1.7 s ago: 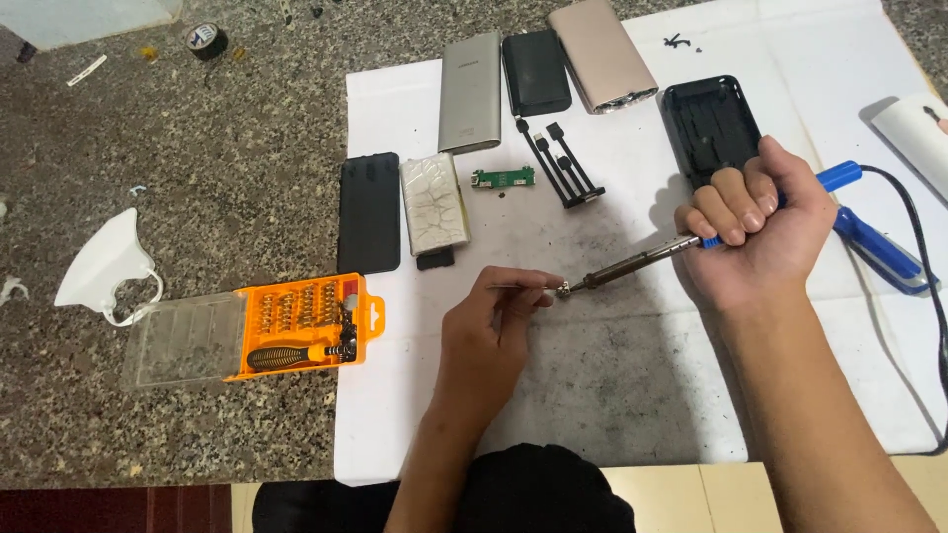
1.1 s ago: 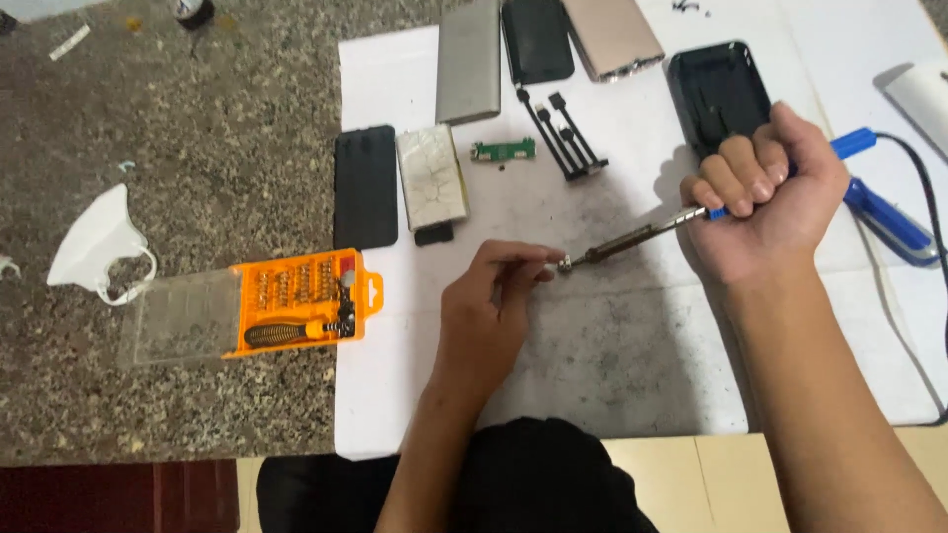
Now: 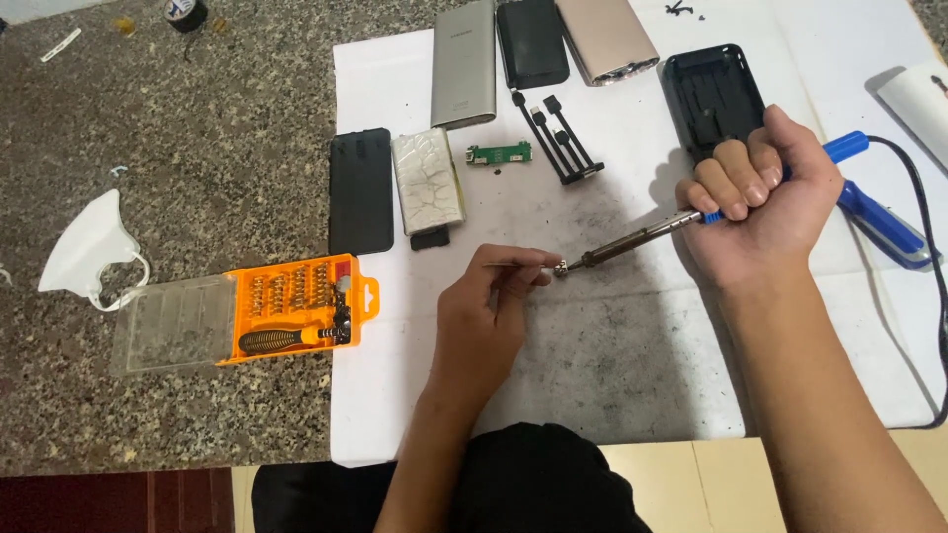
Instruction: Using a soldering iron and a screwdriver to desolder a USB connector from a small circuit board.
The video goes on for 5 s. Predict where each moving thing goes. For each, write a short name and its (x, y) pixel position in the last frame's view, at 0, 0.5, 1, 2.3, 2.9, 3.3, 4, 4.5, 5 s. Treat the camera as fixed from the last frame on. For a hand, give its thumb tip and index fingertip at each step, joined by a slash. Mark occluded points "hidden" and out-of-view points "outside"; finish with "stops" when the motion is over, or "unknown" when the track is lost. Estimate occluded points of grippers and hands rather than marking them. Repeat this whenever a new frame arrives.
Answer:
right hand: (762, 119)/(776, 186) (761, 118)/(772, 186) (762, 118)/(772, 184) (783, 114)/(781, 185) (805, 109)/(786, 188) stops

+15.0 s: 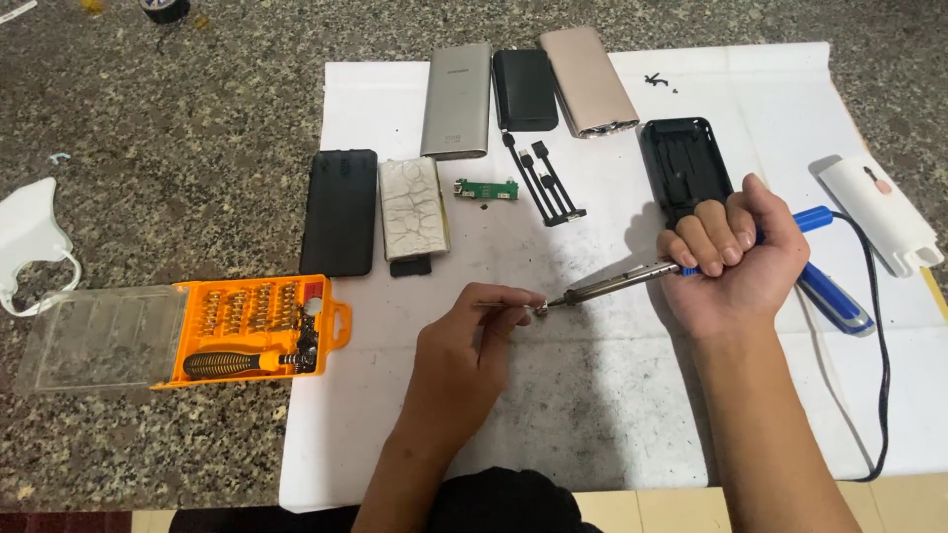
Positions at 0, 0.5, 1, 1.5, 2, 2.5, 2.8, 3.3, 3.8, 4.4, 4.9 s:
blue-handled soldering iron: (684, 268) (686, 268) (685, 268) (703, 258) (710, 260) (710, 260) (709, 257) (715, 256) (719, 264) (703, 265) (707, 263)
metal tweezers: (501, 305) (470, 297) (511, 310) (523, 309) (467, 266) (442, 195) (489, 172) (511, 240) (512, 321) stops
small silver USB connector: (541, 309) (541, 306) (541, 306) (547, 296) (494, 253) (484, 236) (478, 226) (471, 213) stops
small green circuit board: (486, 190) (486, 190) (486, 190) (486, 190) (486, 190) (486, 190) (495, 187) (537, 247) (548, 313) stops
left hand: (514, 314)/(532, 301) (488, 300)/(503, 292) (543, 330)/(535, 298) (544, 316)/(543, 293) (500, 261)/(490, 243) (459, 213)/(447, 183) (483, 193)/(489, 177) (524, 253)/(534, 223) (543, 337)/(534, 286) (534, 335)/(524, 282) (535, 333)/(524, 283)
right hand: (742, 185)/(748, 249) (743, 184)/(748, 250) (743, 184)/(748, 250) (782, 181)/(773, 244) (807, 185)/(779, 247) (814, 178)/(780, 246) (813, 176)/(782, 243) (822, 178)/(790, 243) (815, 180)/(790, 247) (783, 177)/(774, 249) (784, 176)/(777, 250)

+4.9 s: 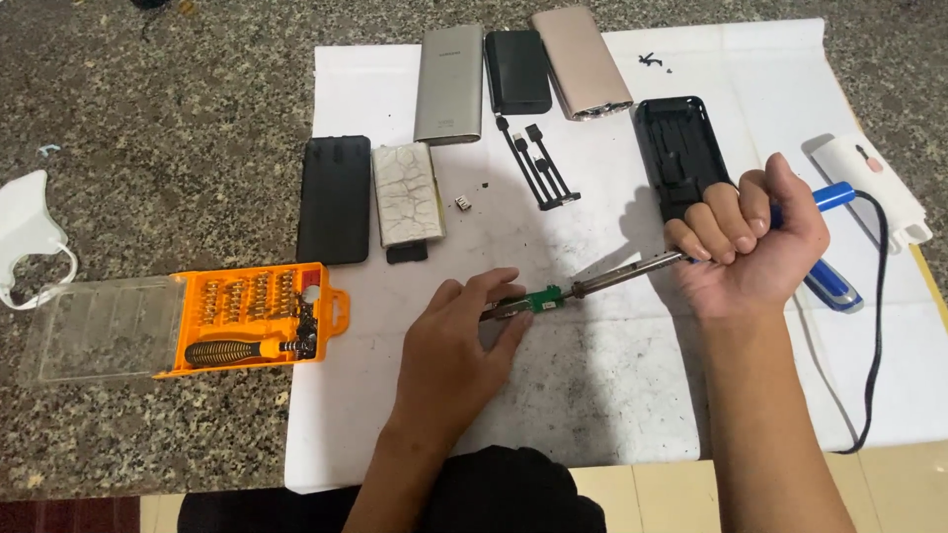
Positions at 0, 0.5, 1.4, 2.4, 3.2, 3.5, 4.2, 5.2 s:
blue-handled soldering iron: (693, 249) (695, 245) (622, 238) stops
metal tweezers: (499, 308) (498, 310) (415, 284) (436, 280) (449, 272) (451, 269) stops
left hand: (526, 320)/(515, 272) (527, 321)/(515, 276) (417, 267)/(471, 285) (456, 261)/(460, 234) (443, 299)/(473, 272) (442, 297)/(475, 275) (445, 292)/(469, 273) (536, 322)/(512, 286)
right hand: (769, 163)/(761, 236) (738, 147)/(753, 232) (587, 136)/(625, 234) (595, 122)/(636, 220) (598, 135)/(662, 218) stops

